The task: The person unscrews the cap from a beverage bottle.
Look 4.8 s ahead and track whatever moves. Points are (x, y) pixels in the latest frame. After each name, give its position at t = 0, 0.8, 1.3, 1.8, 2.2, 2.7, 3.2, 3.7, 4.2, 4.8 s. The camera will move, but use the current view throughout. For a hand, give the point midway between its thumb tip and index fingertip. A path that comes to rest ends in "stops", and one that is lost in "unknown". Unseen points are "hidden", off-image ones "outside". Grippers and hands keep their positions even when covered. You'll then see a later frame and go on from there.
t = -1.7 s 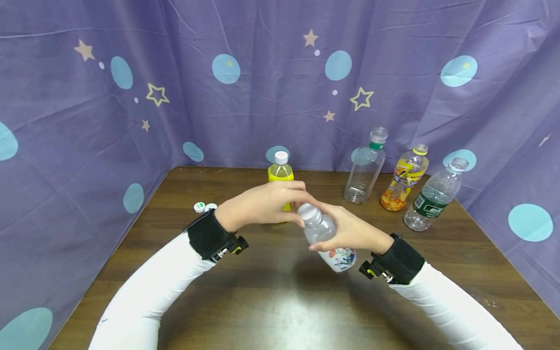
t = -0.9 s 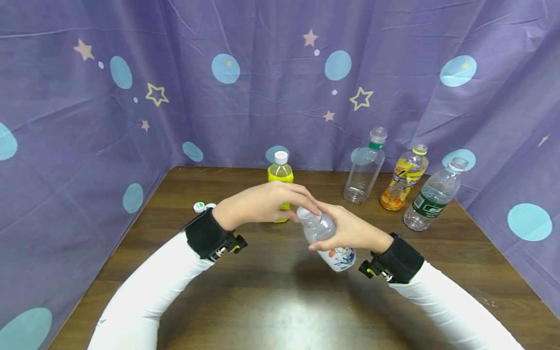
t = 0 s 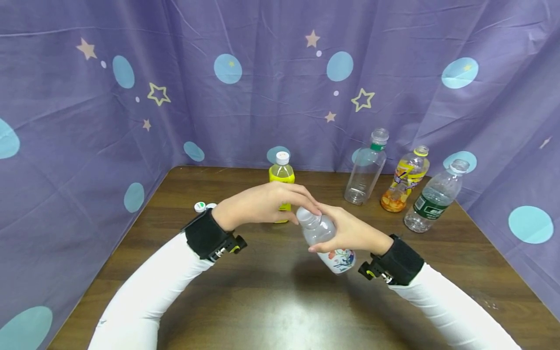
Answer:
small clear bottle with illustrated white label: (329, 241) (330, 241) (330, 241) (328, 242) (326, 242) (326, 242) (329, 241) (335, 219) (327, 161) (326, 173)
wide plain white bottle cap: (304, 213) (306, 212) (305, 210) (208, 122) (185, 199) (188, 208) stops
left hand: (313, 221) (315, 220) (314, 219) (217, 123) (186, 199) (192, 210) (212, 198) (236, 220) stops
right hand: (312, 231) (314, 231) (312, 227) (312, 234) (310, 234) (311, 235) (314, 233) (329, 196) (332, 147) (336, 153)

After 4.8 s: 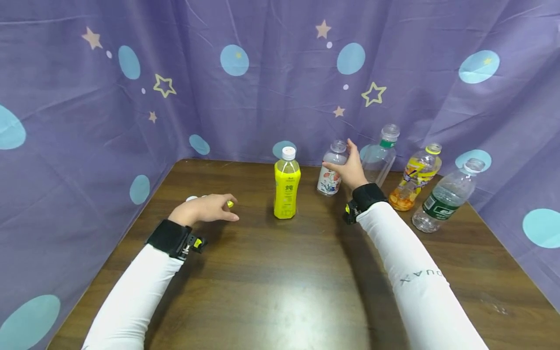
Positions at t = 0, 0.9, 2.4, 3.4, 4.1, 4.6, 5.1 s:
bottle with bright yellow label: (286, 187) (286, 187) (284, 185) (286, 184) (293, 184) (328, 210) (320, 228)
white cap of the yellow bottle: (289, 152) (289, 152) (289, 152) (289, 152) (300, 150) (324, 171) (313, 193)
left hand: (241, 212) (247, 211) (239, 211) (238, 216) (245, 216) (254, 219) (301, 183)
right hand: (344, 149) (348, 224) (279, 164) (280, 161) (294, 164) (319, 190) (310, 211)

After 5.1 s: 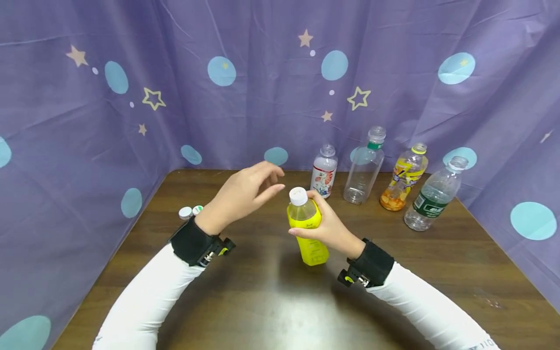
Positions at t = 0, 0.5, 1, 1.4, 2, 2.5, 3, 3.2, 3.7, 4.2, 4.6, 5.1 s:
bottle with bright yellow label: (308, 230) (309, 238) (312, 231) (314, 226) (317, 230) (318, 233) stops
white cap of the yellow bottle: (298, 195) (296, 204) (292, 200) (290, 195) (289, 202) (290, 204) (291, 200) (290, 202) stops
left hand: (288, 187) (304, 209) (301, 202) (299, 198) (297, 208) (298, 209) (298, 204) (300, 203) (297, 209) stops

